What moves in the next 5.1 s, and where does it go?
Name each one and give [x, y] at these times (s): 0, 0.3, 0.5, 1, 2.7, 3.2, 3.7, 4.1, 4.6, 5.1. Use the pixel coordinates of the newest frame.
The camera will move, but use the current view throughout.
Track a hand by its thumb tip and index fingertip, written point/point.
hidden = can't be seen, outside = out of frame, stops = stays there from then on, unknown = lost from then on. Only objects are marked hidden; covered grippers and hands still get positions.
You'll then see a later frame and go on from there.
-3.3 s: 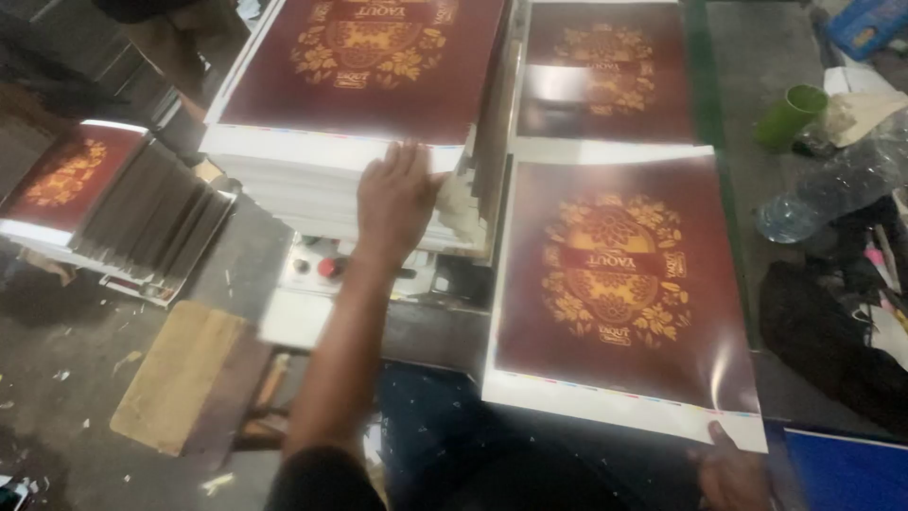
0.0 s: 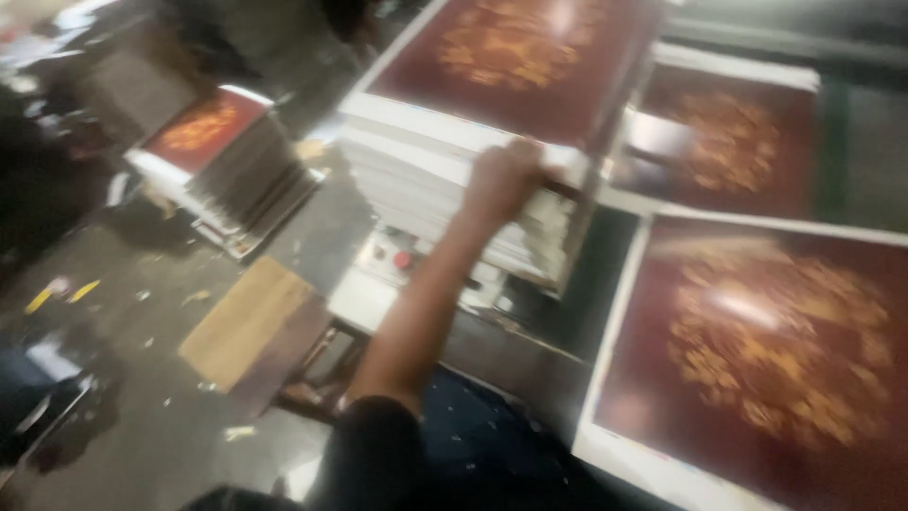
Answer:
maroon sheet with gold emblem: hidden [732, 319] [700, 313] [682, 275] [747, 54] stops
maroon sheet with gold emblem: [518, 28] [518, 28] [518, 28] [516, 22] [616, 249] [657, 293] [675, 311] [658, 267] [659, 227] outside
maroon sheet with gold emblem: hidden hidden hidden hidden [493, 16] [493, 16] [493, 16] [493, 16] [493, 16] [507, 1]
left hand: [552, 174]/[533, 170] [548, 161]/[529, 161] [550, 157]/[528, 157] [543, 158]/[524, 155] [592, 330]/[589, 308] [367, 242]/[363, 244] [368, 241]/[363, 240] [369, 243]/[359, 240] [450, 169]/[430, 139] [506, 168]/[490, 140]

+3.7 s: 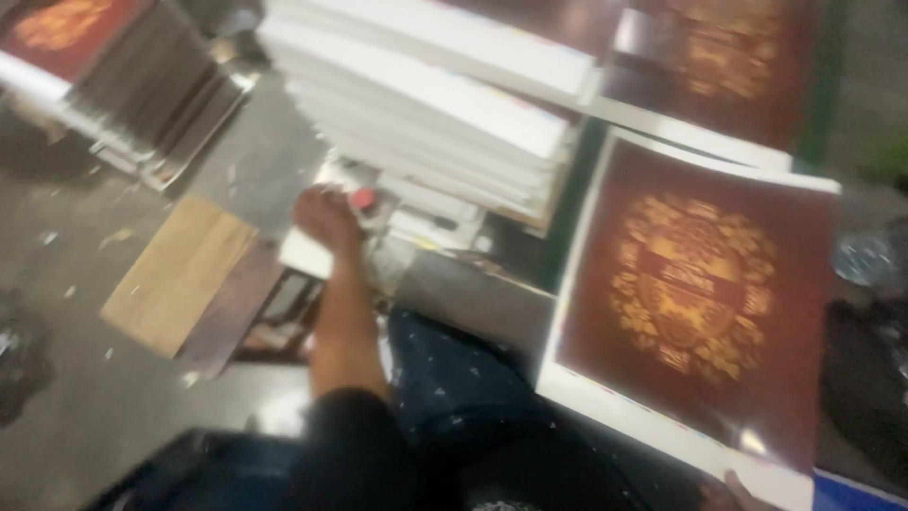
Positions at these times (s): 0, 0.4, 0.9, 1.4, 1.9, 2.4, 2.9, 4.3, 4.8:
maroon sheet with gold emblem: [692, 284] [713, 265] [738, 231] outside stops
maroon sheet with gold emblem: outside outside outside outside outside outside [784, 273] outside outside
left hand: [333, 193]/[328, 192] [335, 196]/[323, 192] [431, 115]/[405, 77] [504, 115]/[483, 77] [651, 333]/[634, 329] [618, 355]/[621, 303] [522, 131]/[498, 64] [493, 78]/[503, 72] [676, 359]/[687, 341]
right hand: [722, 495]/[734, 476] [716, 446]/[727, 427] [699, 358]/[695, 353] [679, 369]/[677, 355] [617, 345]/[602, 320] [675, 381]/[668, 367] [725, 443]/[733, 425] [703, 359]/[703, 350] [652, 354]/[639, 324]

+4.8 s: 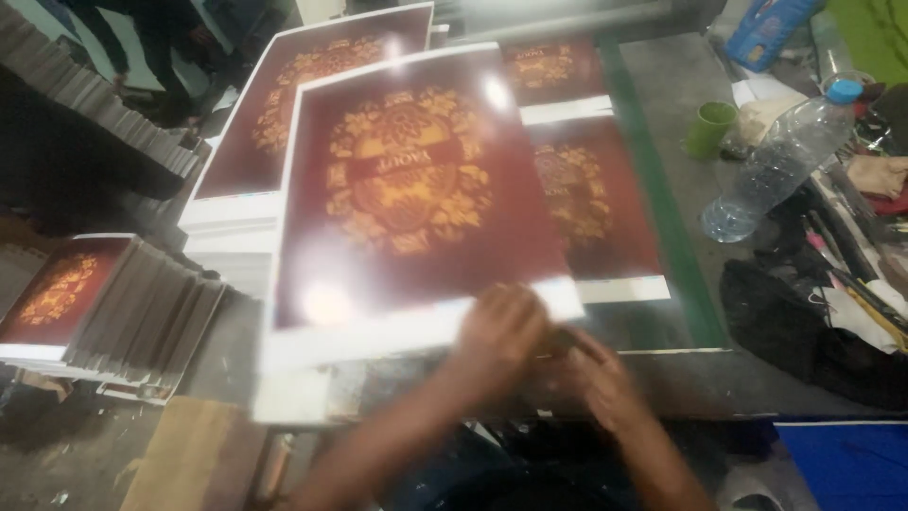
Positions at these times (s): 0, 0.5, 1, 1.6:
maroon sheet with gold emblem: [409, 170] [455, 205] [565, 256] [614, 284]
left hand: [544, 337]/[543, 319] [548, 368]/[537, 330] [405, 240]/[391, 210] [389, 241]/[377, 241]
right hand: [575, 350]/[559, 332] [604, 359]/[592, 356] [706, 413]/[700, 400] [725, 442]/[717, 439]

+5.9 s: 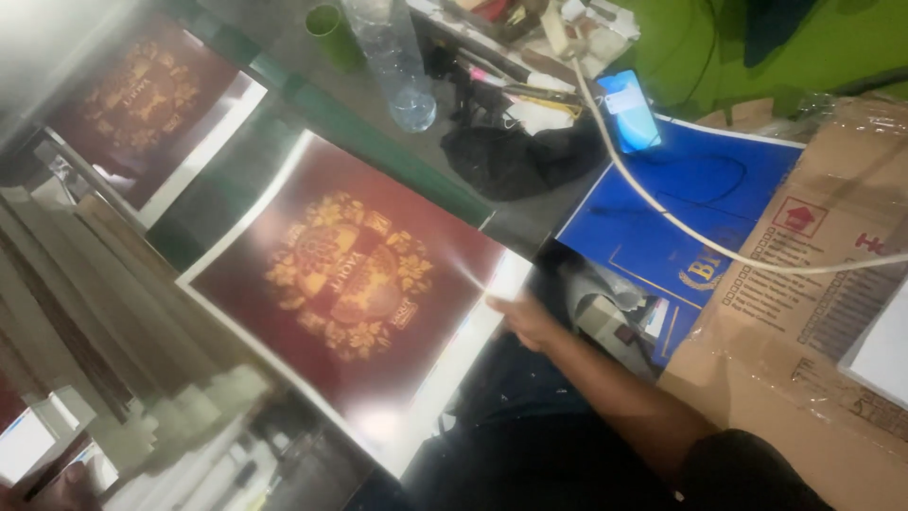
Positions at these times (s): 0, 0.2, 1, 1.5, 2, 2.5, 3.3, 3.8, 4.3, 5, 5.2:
maroon sheet with gold emblem: [348, 277] [345, 276] [229, 204] hidden hidden hidden hidden hidden hidden hidden hidden
maroon sheet with gold emblem: hidden hidden outside outside outside [171, 339] [135, 356] outside stops
right hand: [490, 297]/[487, 289] [481, 299]/[479, 291] [341, 215]/[342, 213] [324, 243]/[332, 222] [337, 383]/[333, 382] [429, 306]/[425, 302] [370, 274]/[374, 274] [370, 331]/[362, 320] [375, 364]/[362, 356] [495, 297]/[484, 279] [497, 293]/[489, 273]

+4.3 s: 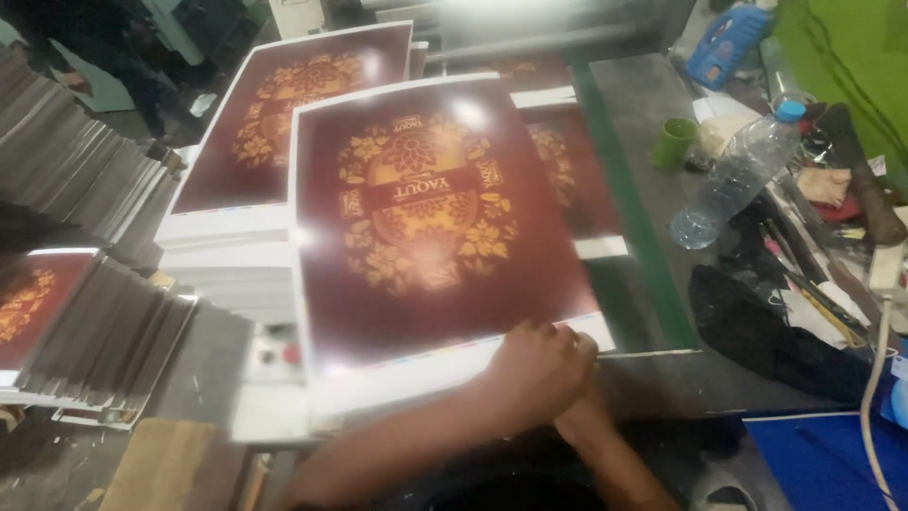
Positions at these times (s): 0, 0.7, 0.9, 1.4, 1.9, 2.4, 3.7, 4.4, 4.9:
maroon sheet with gold emblem: [421, 199] [549, 239] [551, 245] [528, 245] [511, 88] stops
maroon sheet with gold emblem: [287, 97] [287, 97] [287, 97] [287, 97] [303, 105] [305, 105] [583, 229] [570, 256] [538, 240]
maroon sheet with gold emblem: hidden hidden hidden hidden hidden hidden [374, 166] [331, 148] [336, 157]
left hand: [586, 368]/[571, 359] [390, 233]/[352, 192] [383, 226]/[357, 207] [385, 227]/[349, 202] [363, 209]/[342, 205] [334, 171]/[328, 183] [468, 310]/[445, 259] [325, 273]/[328, 270] [341, 308]/[349, 288]
right hand: [555, 358]/[543, 346] [662, 411]/[663, 390] [666, 410]/[670, 390] [630, 386]/[631, 377] [614, 346]/[611, 343] [612, 380]/[607, 370] [698, 392]/[701, 367] [663, 405]/[666, 405] [606, 351]/[606, 357]

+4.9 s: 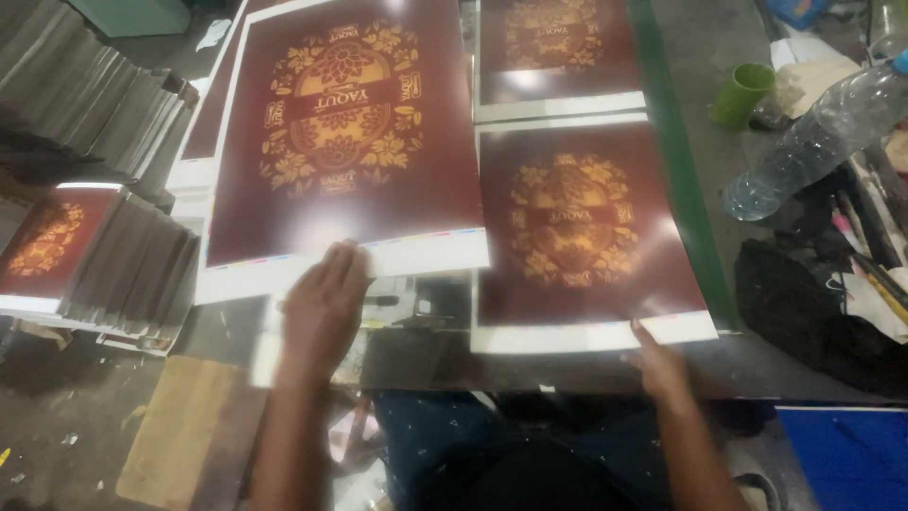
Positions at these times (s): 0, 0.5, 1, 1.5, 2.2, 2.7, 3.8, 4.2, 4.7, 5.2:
maroon sheet with gold emblem: [573, 220] [538, 22] [538, 22] [538, 22] [538, 22] [538, 22] [538, 22] [538, 22] [538, 22] hidden
maroon sheet with gold emblem: [340, 108] [329, 111] [418, 159] [535, 208] [626, 257] [579, 260] [543, 78] stops
maroon sheet with gold emblem: hidden [397, 177] [397, 177] [397, 177] [332, 104] [341, 134] [436, 177] [501, 202] [607, 236] [596, 258]
left hand: [352, 276]/[360, 254] [286, 229]/[286, 221] [513, 340]/[520, 313] [480, 335]/[468, 299] [381, 246]/[373, 230] [383, 271]/[387, 268] [569, 374]/[559, 357] [494, 322]/[486, 289] [397, 189]/[371, 144] [381, 173]/[368, 143]
right hand: [636, 324]/[634, 329] [633, 340]/[629, 327] [574, 335]/[567, 303] [670, 377]/[666, 362] [713, 417]/[721, 400] [651, 398]/[648, 397] [588, 364]/[576, 341] [650, 363]/[644, 360] [711, 403]/[718, 382] [702, 408]/[704, 383]

